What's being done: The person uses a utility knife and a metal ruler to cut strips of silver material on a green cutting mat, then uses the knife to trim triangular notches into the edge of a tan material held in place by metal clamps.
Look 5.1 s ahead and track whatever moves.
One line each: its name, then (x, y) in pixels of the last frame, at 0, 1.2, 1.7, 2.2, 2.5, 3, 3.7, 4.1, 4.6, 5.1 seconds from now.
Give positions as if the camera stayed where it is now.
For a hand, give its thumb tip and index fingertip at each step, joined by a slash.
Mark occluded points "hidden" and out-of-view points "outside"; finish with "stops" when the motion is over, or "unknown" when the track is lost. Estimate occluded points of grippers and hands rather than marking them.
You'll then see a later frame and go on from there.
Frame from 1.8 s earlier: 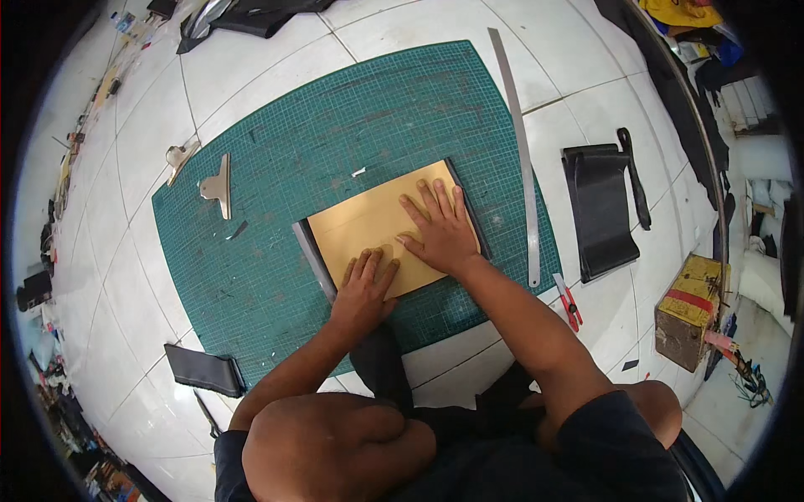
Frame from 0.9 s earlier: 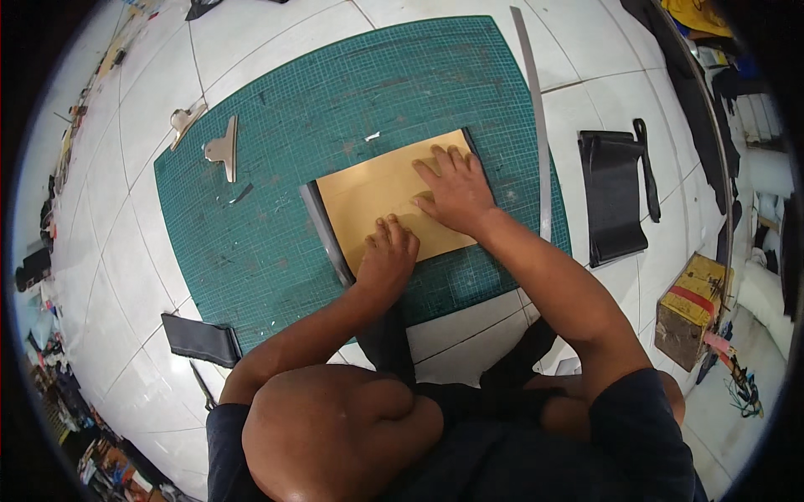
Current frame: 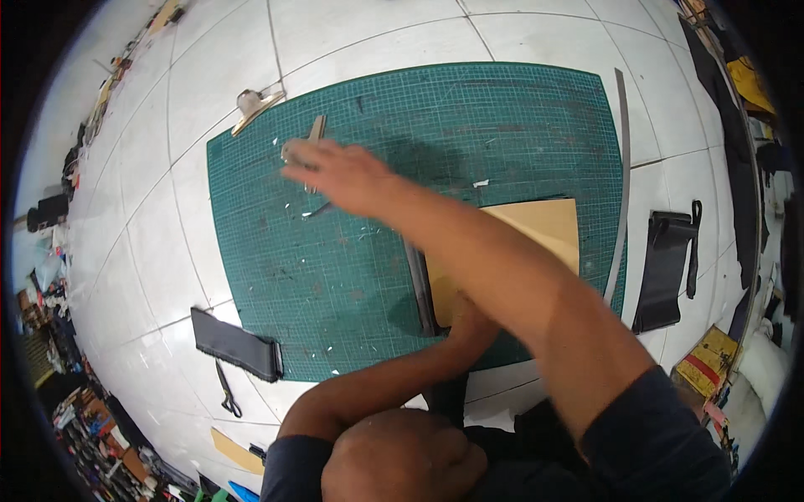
tan template on stack of black sheets: (521, 238) (521, 238) (521, 238) (521, 238) (518, 255) (521, 255) (507, 254) stops
shiny metal clamp: (312, 141) (415, 113) (540, 361) (509, 322) (537, 309) (532, 313) (521, 304) stops
tarnished metal clamp: (255, 107) (255, 107) (255, 107) (255, 107) (255, 107) (255, 107) (255, 107) (255, 107) (278, 87) (505, 176)
left hand: (499, 311)/(503, 290) (490, 303)/(491, 283) (465, 306)/(482, 272) (459, 305)/(483, 269) (463, 306)/(485, 268) (472, 302)/(486, 269) (479, 286)/(478, 257) (254, 104)/(218, 98) (273, 102)/(266, 105) (478, 220)/(463, 192)
right hand: (317, 177)/(288, 158) (426, 112)/(431, 99) (535, 363)/(535, 358) (504, 327)/(494, 330) (527, 312)/(509, 311) (512, 318)/(496, 315) (502, 295)/(502, 278) (498, 297)/(501, 279) (542, 203)/(547, 182) (516, 140)/(524, 155)

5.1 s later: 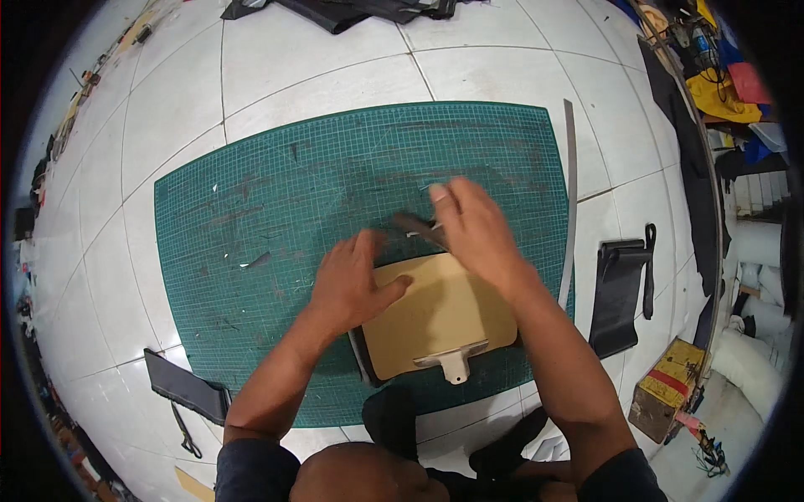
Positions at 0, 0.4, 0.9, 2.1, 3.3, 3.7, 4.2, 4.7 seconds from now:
tan template on stack of black sheets: (433, 311) (433, 312) (432, 310) (430, 313) (432, 311) (427, 313) (430, 312) (375, 284)
shiny metal clamp: (454, 361) (454, 361) (454, 361) (454, 361) (454, 361) (454, 361) (454, 361) (408, 342)
tarnished metal clamp: (421, 230) (453, 226) (407, 214) (408, 222) (401, 263) (398, 277) (402, 280) (345, 230)
left hand: (399, 274)/(383, 245) (372, 283)/(362, 258) (376, 287)/(368, 261) (379, 285)/(367, 267) (376, 282)/(370, 278) (373, 283)/(370, 281) (372, 281)/(369, 276) (300, 256)/(295, 253)
right hand: (433, 189)/(445, 201) (478, 173)/(466, 199) (435, 150)/(420, 191) (428, 160)/(416, 194) (401, 206)/(412, 221) (392, 226)/(405, 234) (393, 230)/(408, 236) (530, 253)/(543, 245)

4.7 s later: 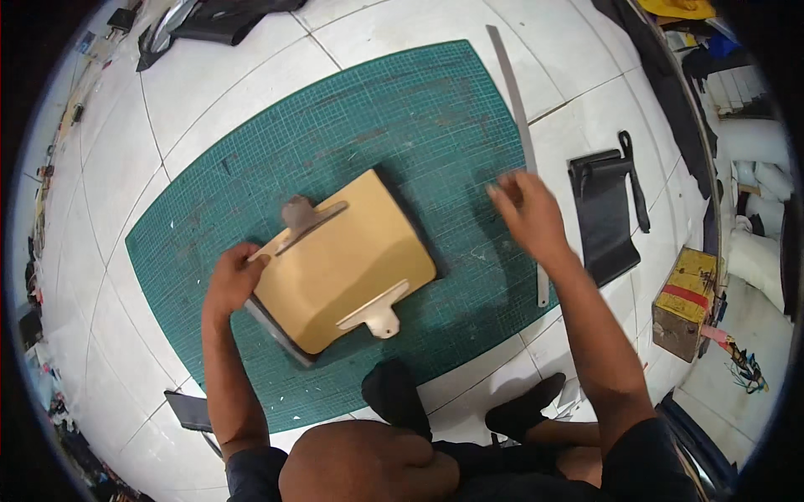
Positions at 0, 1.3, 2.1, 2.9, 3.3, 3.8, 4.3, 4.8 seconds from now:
tan template on stack of black sheets: (342, 264) (307, 259) stops
long metal ruler: (526, 148) (393, 219) stops
left hand: (264, 258)/(261, 256) (392, 231)/(362, 176) (387, 235)/(361, 176) (397, 239)/(367, 174) (395, 238)/(367, 173) (397, 240)/(368, 174) (401, 248)/(367, 174) (401, 247)/(366, 174)
right hand: (491, 191)/(504, 179) (457, 335)/(466, 317) (456, 331)/(465, 309) (446, 315)/(450, 286) stops

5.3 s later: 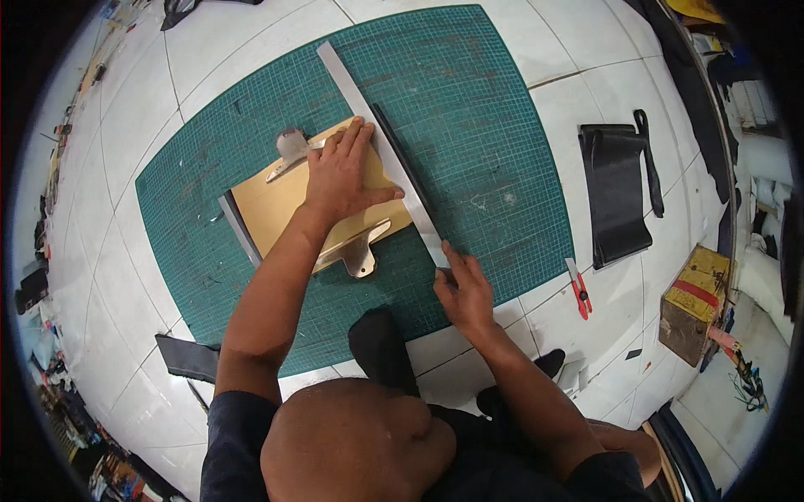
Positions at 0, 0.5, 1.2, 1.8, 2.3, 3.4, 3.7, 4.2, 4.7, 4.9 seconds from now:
long metal ruler: (391, 163) (391, 164) (392, 164) (392, 163) (402, 180) stops
red utility knife: (579, 289) (579, 289) (579, 289) (579, 289) (578, 283) (382, 122) (383, 120) (440, 235) (433, 202) (384, 130)
left hand: (396, 194)/(368, 121) (396, 195)/(368, 121) (397, 196)/(369, 122) (395, 194)/(368, 120) (396, 193)/(369, 119) (386, 182)/(366, 119) (390, 184)/(368, 119) (399, 194)/(365, 116) (398, 194)/(366, 119) (383, 174)/(366, 116)
right hand: (440, 273)/(446, 240) (438, 272)/(446, 240) (439, 273)/(447, 239) (436, 272)/(443, 241) (566, 289)/(582, 271) (390, 149)/(400, 136) (391, 150)/(399, 135) (457, 268)/(463, 250) (443, 244)/(452, 222) (397, 170)/(406, 153)

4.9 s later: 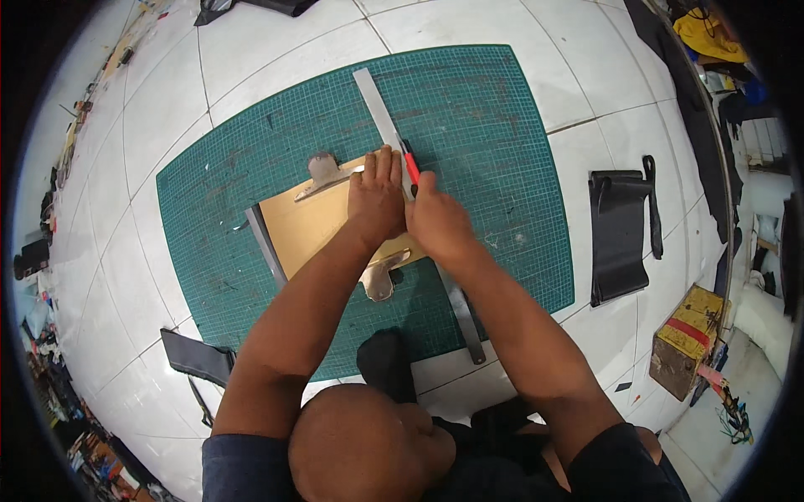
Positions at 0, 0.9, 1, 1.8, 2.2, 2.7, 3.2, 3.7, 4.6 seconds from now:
red utility knife: (411, 166) (463, 278) (468, 285) (489, 168) (417, 167) (414, 160) (468, 285) (442, 178) (415, 165)
bunch of silver strips: hidden hidden hidden (448, 171) (463, 185) stops
left hand: (403, 203)/(392, 147) (415, 224)/(391, 145) (417, 223)/(392, 144) (417, 225)/(392, 148) (404, 210)/(392, 146) (408, 215)/(393, 146) (417, 223)/(393, 146) (416, 222)/(391, 146) (406, 212)/(393, 147)
right hand: (418, 203)/(428, 188) (469, 310)/(477, 293) (472, 314)/(480, 296) (460, 177)/(468, 178) (414, 196)/(426, 184) (416, 188)/(426, 175) (473, 315)/(481, 300) (425, 195)/(427, 188) (413, 194)/(425, 181)

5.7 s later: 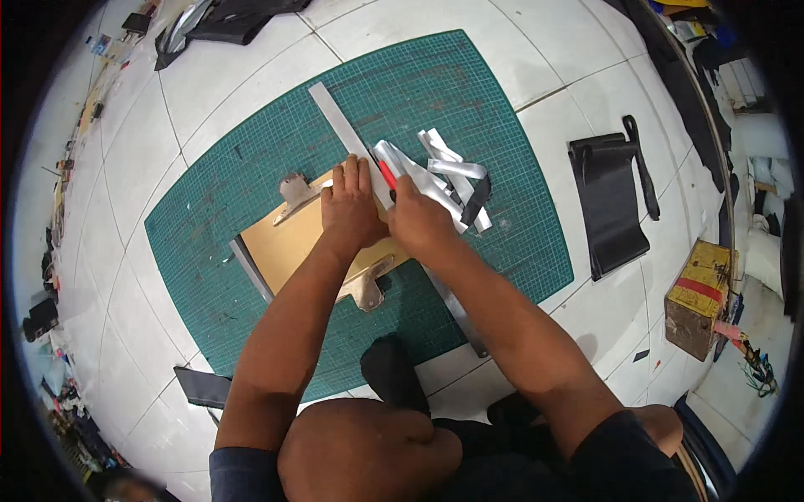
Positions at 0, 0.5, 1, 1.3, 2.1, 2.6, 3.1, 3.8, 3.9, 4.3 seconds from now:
tan template on stack of black sheets: (309, 233) (309, 233) (309, 233) (309, 233) (309, 233) (309, 233) (341, 237) (316, 263) stops
tarnished metal clamp: (295, 196) (295, 196) (295, 196) (295, 196) (295, 196) (295, 196) (309, 188) (265, 235) (273, 224) (273, 224)
long metal ruler: (383, 195) (383, 195) (383, 195) (383, 195) (383, 195) (383, 195) (397, 209) (467, 190) stops
red utility knife: (388, 174) (394, 187) (452, 252) (390, 176) (474, 239) (440, 159) (432, 272) (490, 253) (465, 254) (502, 252)
bunch of silver strips: (442, 178) (442, 178) (442, 178) (442, 178) (442, 178) (435, 157) (504, 147) stops
left hand: (392, 222)/(360, 156) (390, 226)/(357, 157) (394, 229)/(358, 157) (391, 224)/(358, 156) (396, 228)/(361, 156) (391, 229)/(359, 158) (311, 188)/(297, 170) (272, 230)/(244, 222) (301, 228)/(273, 208) (326, 213)/(296, 184)
right hand: (398, 208)/(407, 190) (406, 214)/(411, 201) (464, 289)/(472, 270) (400, 207)/(406, 192) (472, 271)/(481, 260) (441, 183)/(462, 159) (434, 289)/(455, 275) (478, 266)/(497, 259) (459, 268)/(474, 259) (488, 265)/(509, 259)

